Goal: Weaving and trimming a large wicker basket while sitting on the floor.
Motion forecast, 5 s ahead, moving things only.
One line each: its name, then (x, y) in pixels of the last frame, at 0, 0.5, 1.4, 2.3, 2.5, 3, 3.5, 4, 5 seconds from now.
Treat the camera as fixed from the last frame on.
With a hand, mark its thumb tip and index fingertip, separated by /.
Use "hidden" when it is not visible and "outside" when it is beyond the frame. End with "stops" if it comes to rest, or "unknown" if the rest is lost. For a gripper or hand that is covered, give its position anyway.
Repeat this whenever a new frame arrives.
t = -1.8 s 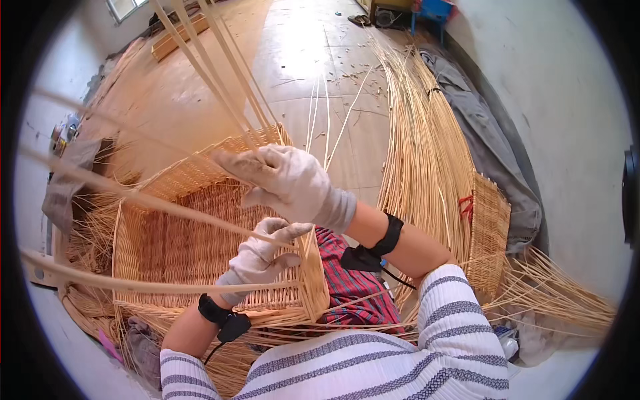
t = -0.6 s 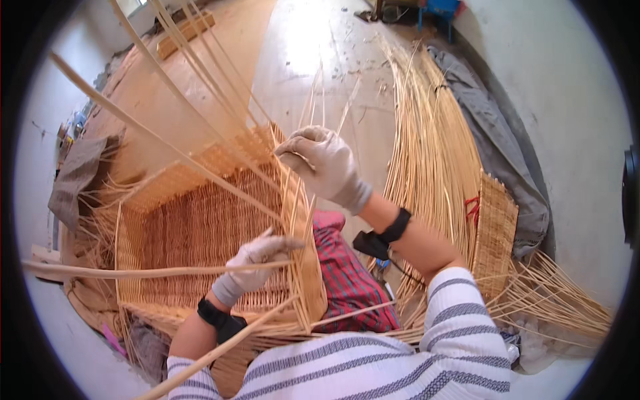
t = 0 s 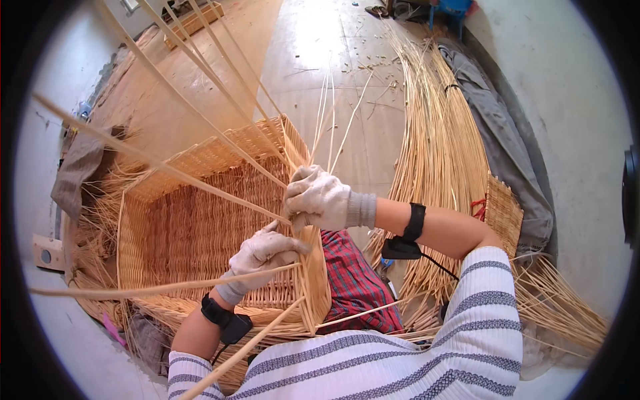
large rectangular wicker basket: (217, 232) (219, 237) (212, 248) (194, 250) (196, 257) (198, 242) (203, 240) (200, 240) (199, 247)
left hand: (295, 258)/(304, 250) (299, 259)/(297, 233) (302, 268)/(297, 257) (274, 254)/(297, 239) (302, 269)/(306, 265) (303, 243)/(305, 229) (279, 222)/(307, 218) (287, 240)/(289, 217) (288, 230)/(296, 207)
right hand: (298, 228)/(292, 216) (308, 301)/(327, 273) (293, 291)/(282, 293) (284, 284)/(264, 234) (244, 220)/(215, 204) (301, 149)/(319, 149) (328, 207)/(319, 186) (266, 191)/(228, 155) (274, 154)/(268, 134)

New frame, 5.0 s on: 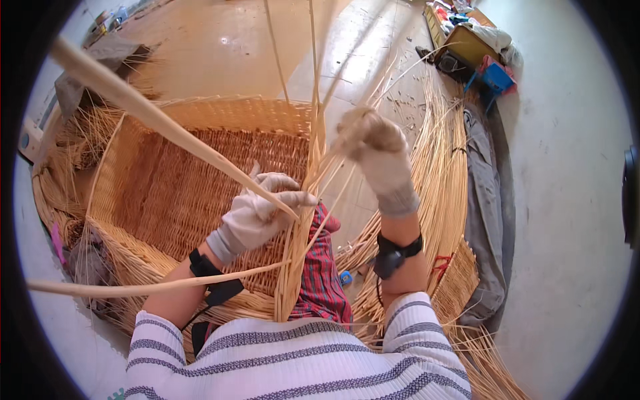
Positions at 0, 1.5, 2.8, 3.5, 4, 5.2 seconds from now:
large rectangular wicker basket: (205, 200) (214, 186) (207, 183) (203, 182) (199, 180) (209, 176)
left hand: (293, 217)/(309, 200) (315, 215)/(309, 196) (299, 194)/(300, 179) (278, 157)/(297, 169) (281, 165)/(295, 172) (296, 182)/(292, 177)
right hand: (323, 151)/(324, 132) (353, 206)/(335, 198) (316, 131)/(330, 130) (304, 146)/(315, 127) (305, 156)/(312, 133) (272, 240)/(293, 225)

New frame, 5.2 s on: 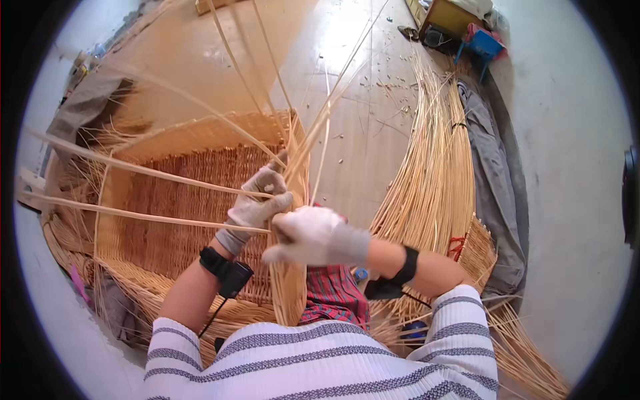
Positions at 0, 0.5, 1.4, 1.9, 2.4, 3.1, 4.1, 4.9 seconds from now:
large rectangular wicker basket: (200, 208) (189, 209) (183, 216) (197, 210) (194, 212) (193, 208) (205, 201) (195, 213)
left hand: (287, 197)/(282, 193) (282, 196)/(283, 171) (259, 178)/(279, 166) (284, 167)/(280, 150) (279, 159)/(286, 154) (271, 153)/(282, 156) (286, 167)/(289, 147) (288, 168)/(285, 146)
right hand: (271, 261)/(291, 242) (240, 236)/(231, 213) (258, 189)/(267, 144) (313, 92)/(318, 85) (317, 141)/(321, 130) (288, 129)/(289, 113) (282, 215)/(295, 182) (290, 148)/(276, 159)

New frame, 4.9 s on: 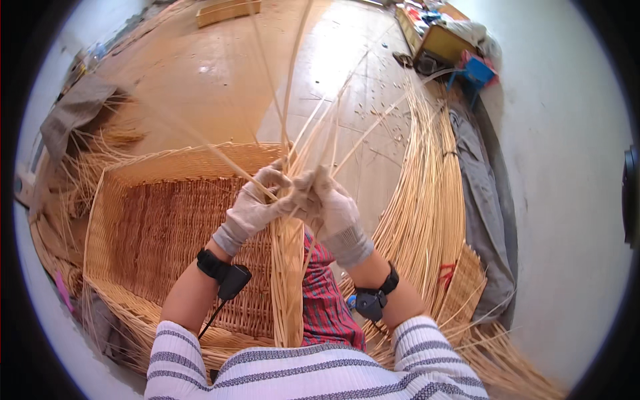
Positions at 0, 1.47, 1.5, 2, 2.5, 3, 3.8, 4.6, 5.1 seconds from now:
left hand: (288, 201)/(285, 178) (297, 163)/(294, 156) (295, 166)/(291, 158) (301, 168)/(299, 175) (293, 165)/(292, 175) (280, 161)/(283, 176) (286, 174)/(292, 156) (298, 163)/(299, 155) (296, 171)/(293, 141)
right hand: (295, 185)/(279, 195) (304, 129)/(304, 115) (301, 128)/(301, 117) (304, 128)/(315, 126) (313, 138)/(315, 135) (308, 135)/(316, 126) (285, 111)/(296, 116) (325, 131)/(330, 115) (277, 77)/(263, 54)

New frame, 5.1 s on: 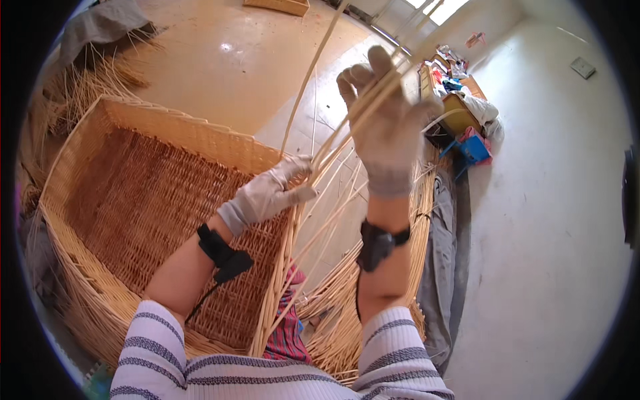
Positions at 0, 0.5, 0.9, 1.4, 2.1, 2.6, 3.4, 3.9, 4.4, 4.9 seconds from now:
large rectangular wicker basket: (172, 215) (179, 220) (208, 217) (253, 196) (241, 209) (244, 191) (239, 186) (244, 173) (241, 180) (246, 177)
left hand: (311, 196)/(316, 166) (300, 184)/(317, 173) (294, 231)/(308, 219) (136, 274)/(136, 251) (85, 212)/(89, 183) (199, 233)/(195, 205) (246, 215)/(241, 205) (268, 253)/(271, 228) (282, 256)/(292, 236) (260, 193)/(266, 195)
right hand: (352, 111)/(348, 82) (312, 167)/(304, 155) (370, 200)/(360, 199) (369, 213)/(363, 211) (354, 201)/(346, 201) (341, 216)/(332, 217) (326, 220)/(318, 223) (318, 227)/(317, 221) (317, 235)/(315, 231) (312, 239)/(307, 235)

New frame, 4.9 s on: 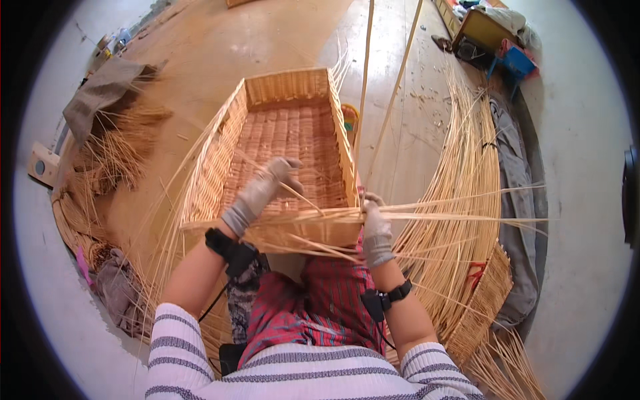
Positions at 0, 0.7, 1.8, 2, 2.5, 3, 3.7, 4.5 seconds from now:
large rectangular wicker basket: (280, 160) (266, 160) (268, 163) (281, 164) (272, 161) (265, 159) (264, 159) (285, 166)
left hand: (290, 172)/(301, 171) (331, 227)/(344, 206) (329, 243)/(349, 217) (322, 239)/(345, 212) (340, 235)/(350, 221) (354, 226)/(354, 217) (355, 224)/(353, 216) (347, 224)/(347, 215)
right hand: (367, 201)/(361, 198) (362, 200)/(357, 196) (352, 249)/(353, 240) (380, 238)/(383, 230) (388, 222)/(389, 215) (388, 218)/(388, 211) (376, 243)/(374, 235) (384, 234)/(382, 231)

